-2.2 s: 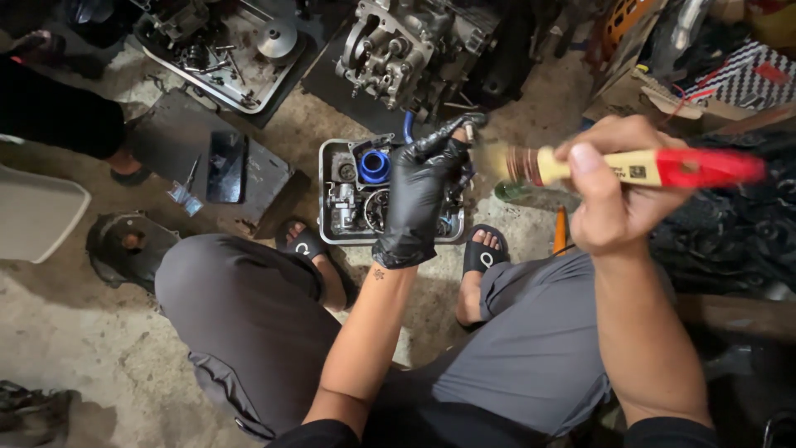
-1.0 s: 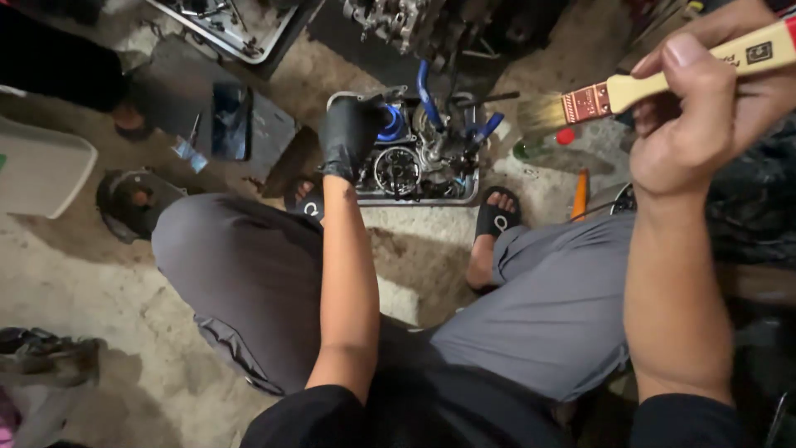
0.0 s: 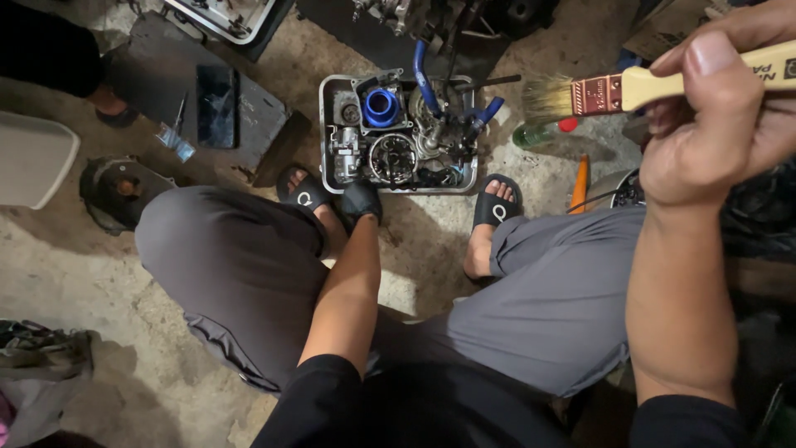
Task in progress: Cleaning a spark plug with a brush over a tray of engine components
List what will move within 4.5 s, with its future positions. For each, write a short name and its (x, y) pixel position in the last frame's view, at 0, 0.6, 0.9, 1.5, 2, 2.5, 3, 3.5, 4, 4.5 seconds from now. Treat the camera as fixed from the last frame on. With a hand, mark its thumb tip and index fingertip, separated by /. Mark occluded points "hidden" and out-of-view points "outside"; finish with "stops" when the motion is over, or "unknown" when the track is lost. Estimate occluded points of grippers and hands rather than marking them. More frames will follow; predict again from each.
paintbrush with red-tipped cream handle: (709, 78) (704, 84) (685, 90) (675, 80) outside outside outside (668, 47) (653, 54) (663, 26)
left hand: (359, 174)/(367, 187) (366, 173)/(367, 185) (367, 177)/(370, 182) (382, 188)/(382, 187) (456, 63)/(446, 43) (435, 10)/outside (433, 11)/outside (439, 9)/(441, 1) (440, 22)/(435, 3) (454, 37)/(447, 15)
right hand: (714, 45)/(680, 71) (686, 43)/(654, 69) (664, 53)/(638, 78) (650, 46)/(623, 67) outside outside outside (659, 22)/(624, 39) (636, 37)/(614, 49) (676, 1)/(648, 21)

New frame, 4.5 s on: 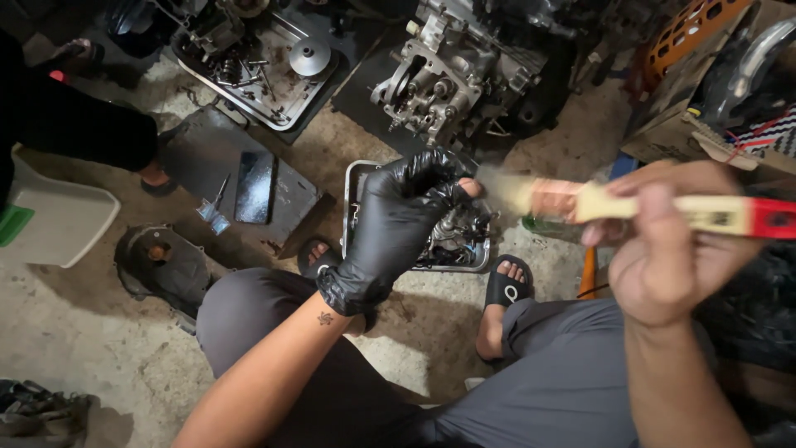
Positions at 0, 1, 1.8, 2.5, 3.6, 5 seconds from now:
paintbrush with red-tipped cream handle: (647, 208) (650, 249) (638, 230) (633, 254) (678, 241) (648, 230)
slim metal bolt: (478, 182) (485, 167) (483, 160) (479, 169) (485, 176) hidden
left hand: (481, 191)/(475, 176) (471, 183)/(470, 162) (468, 173)/(471, 163) (470, 180)/(471, 168) (473, 184)/(477, 164) (471, 196)/(482, 186)
right hand: (654, 195)/(635, 200) (658, 235)/(627, 229) (625, 211)/(622, 193) (620, 234)/(602, 224) (700, 224)/(683, 226) (659, 209)/(635, 208)

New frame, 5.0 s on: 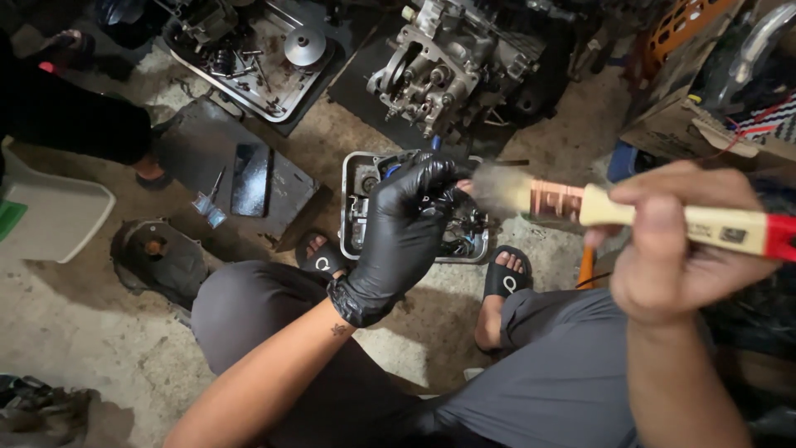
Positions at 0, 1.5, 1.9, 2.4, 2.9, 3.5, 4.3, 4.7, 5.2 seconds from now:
paintbrush with red-tipped cream handle: (647, 217) (639, 217) (637, 237) (639, 246) (644, 245) (652, 240) (633, 245) (627, 226) (648, 202)
slim metal bolt: hidden hidden (472, 173) (469, 175) (467, 177) (470, 166) (474, 171) (479, 179) (485, 188)
left hand: (467, 185)/(478, 174) (464, 178)/(473, 171) (435, 209)/(453, 157) (462, 194)/(473, 170) (477, 194)/(470, 175) (463, 177)/(471, 151) (464, 178)/(474, 150) (466, 183)/(472, 161) (483, 222)/(490, 171)
right hand: (658, 195)/(633, 195) (657, 206)/(644, 200) (615, 208)/(610, 222) (614, 214)/(602, 226) (649, 229)/(631, 231) (658, 233)/(639, 234) (639, 223)/(624, 229) (617, 200)/(609, 204) (655, 175)/(651, 186)

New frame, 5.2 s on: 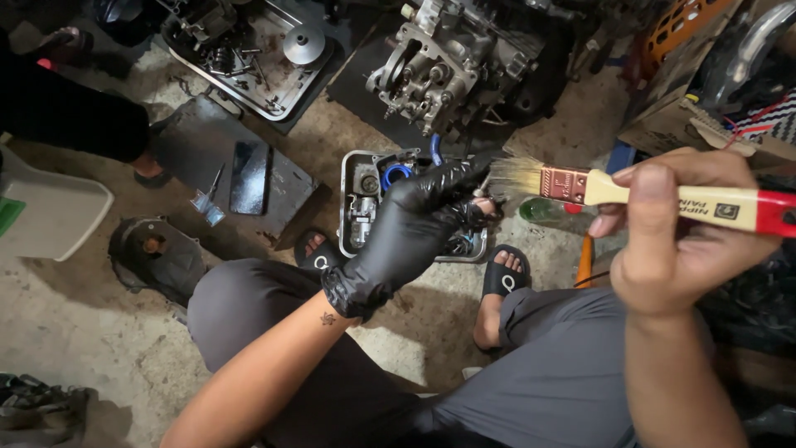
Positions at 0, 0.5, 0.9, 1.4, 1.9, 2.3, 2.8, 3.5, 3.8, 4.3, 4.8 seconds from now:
paintbrush with red-tipped cream handle: (647, 197) (652, 192) (641, 211) (637, 202) (642, 192) (641, 183) (628, 204) (637, 190) (624, 187) (626, 186) (625, 157)
left hand: (483, 218)/(489, 167) (475, 200)/(471, 167) (463, 196)/(460, 168) (477, 199)/(465, 168) (479, 199)/(476, 157) (472, 196)/(465, 159) (463, 193)/(462, 159) (472, 190)/(463, 155) (481, 201)/(484, 163) (487, 208)/(474, 155) (441, 159)/(466, 185)
right hand: (654, 170)/(650, 181) (645, 161)/(651, 173) (644, 192)/(638, 202) (635, 183)/(635, 187) (649, 169)/(651, 177) (644, 156)/(652, 163) (605, 174)/(613, 182) (643, 162)/(626, 179) (625, 156)/(608, 179) (636, 158)/(618, 177) (628, 124)/(612, 152)

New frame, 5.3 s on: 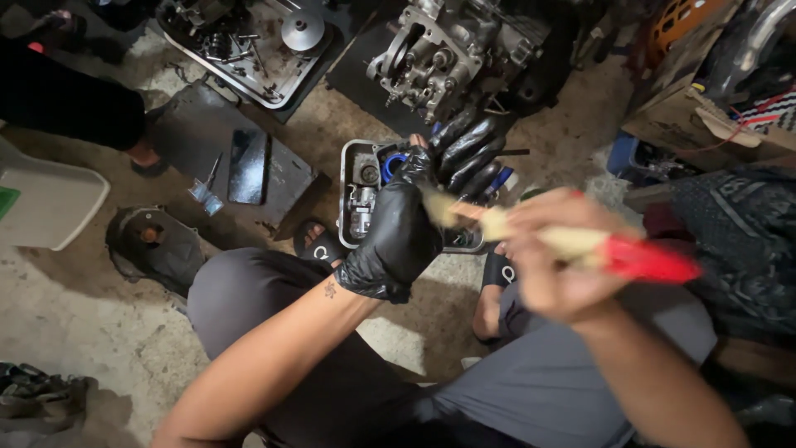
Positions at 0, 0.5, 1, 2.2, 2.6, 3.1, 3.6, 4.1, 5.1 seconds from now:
paintbrush with red-tipped cream handle: (553, 238) (532, 243) (594, 218) (631, 212) (635, 204) (641, 199) (639, 181) (621, 196) (634, 199)
slim metal bolt: hidden hidden (435, 178) (463, 176) (450, 172) (468, 181) stops
left hand: (433, 158)/(451, 135) (433, 190)/(431, 133) (423, 145)/(445, 125) (468, 207)/(498, 137) (483, 197)/(496, 169) (476, 206)/(487, 143) (471, 201)/(480, 144) (466, 205)/(482, 140) (472, 198)/(483, 123)
right hand: (521, 228)/(522, 223) (500, 229)/(503, 223) (581, 203)/(582, 197) (614, 189)/(614, 190) (650, 196)/(639, 195) (630, 170)/(633, 175) (637, 158)/(639, 163) (615, 179)/(613, 179) (611, 175)/(620, 178)

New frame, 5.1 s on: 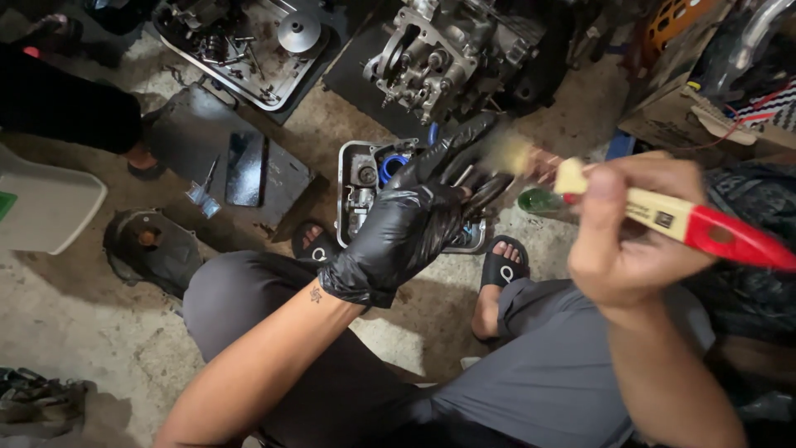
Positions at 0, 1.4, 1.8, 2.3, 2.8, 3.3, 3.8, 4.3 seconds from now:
paintbrush with red-tipped cream handle: (628, 199) (582, 244) (584, 249) (637, 206) (607, 214) (600, 202) (686, 140) (687, 153)
left hand: (467, 199)/(478, 125) (440, 179)/(461, 138) (440, 159)/(468, 133) (455, 171)/(462, 139) (438, 174)/(446, 143) (448, 165)/(468, 118) (431, 160)/(429, 131) (371, 179)/(368, 191)
right hand: (604, 175)/(614, 179) (561, 226)/(552, 230) (552, 230)/(548, 236) (632, 186)/(636, 187) (596, 199)/(596, 194) (588, 174)/(584, 195) (717, 132)/(674, 131) (710, 149)/(681, 171)

